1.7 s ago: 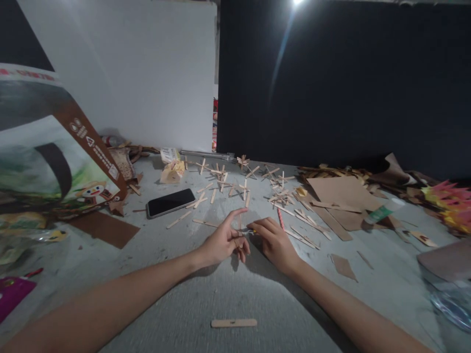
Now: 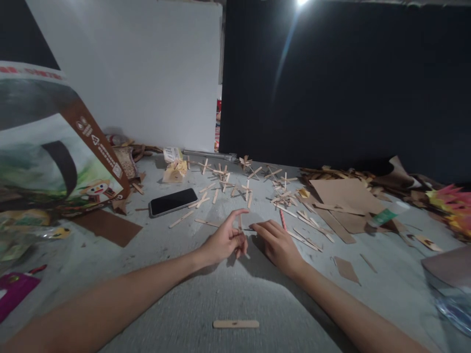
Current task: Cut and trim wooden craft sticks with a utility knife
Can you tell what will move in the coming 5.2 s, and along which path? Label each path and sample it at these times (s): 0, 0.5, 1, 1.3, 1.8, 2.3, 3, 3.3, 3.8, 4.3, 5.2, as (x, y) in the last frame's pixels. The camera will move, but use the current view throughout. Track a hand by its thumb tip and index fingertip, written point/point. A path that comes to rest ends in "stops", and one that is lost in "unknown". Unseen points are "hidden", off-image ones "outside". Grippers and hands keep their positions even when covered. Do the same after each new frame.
thin wooden craft stick: (241, 227) (240, 226) (239, 225) (239, 227) (238, 225) (240, 224) (239, 224) (238, 223) (237, 222) stops
left hand: (252, 236)/(250, 213) (251, 235)/(248, 212) (251, 235)/(247, 211) (251, 233)/(246, 211) (251, 235)/(246, 210) (252, 232)/(246, 211) (251, 232)/(246, 211) (251, 231)/(244, 208) (250, 228)/(240, 206) (247, 225)/(241, 209) (243, 223)/(239, 206)
right hand: (266, 235)/(247, 228) (265, 234)/(246, 223) (263, 234)/(245, 222) (262, 234)/(245, 222) (262, 234)/(245, 222) (261, 234)/(245, 221) (260, 234)/(244, 223) (260, 234)/(244, 223) (262, 234)/(244, 224) (260, 230)/(246, 221) (258, 229)/(250, 222)

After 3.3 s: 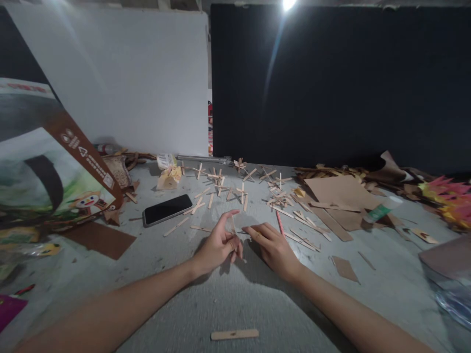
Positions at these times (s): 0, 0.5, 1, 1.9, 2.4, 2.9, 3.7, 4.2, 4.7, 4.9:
left hand: (246, 236)/(239, 213) (245, 233)/(236, 211) (242, 230)/(236, 213) (239, 228)/(235, 211) (239, 229)/(235, 211) (240, 229)/(235, 211) (241, 229)/(236, 211) stops

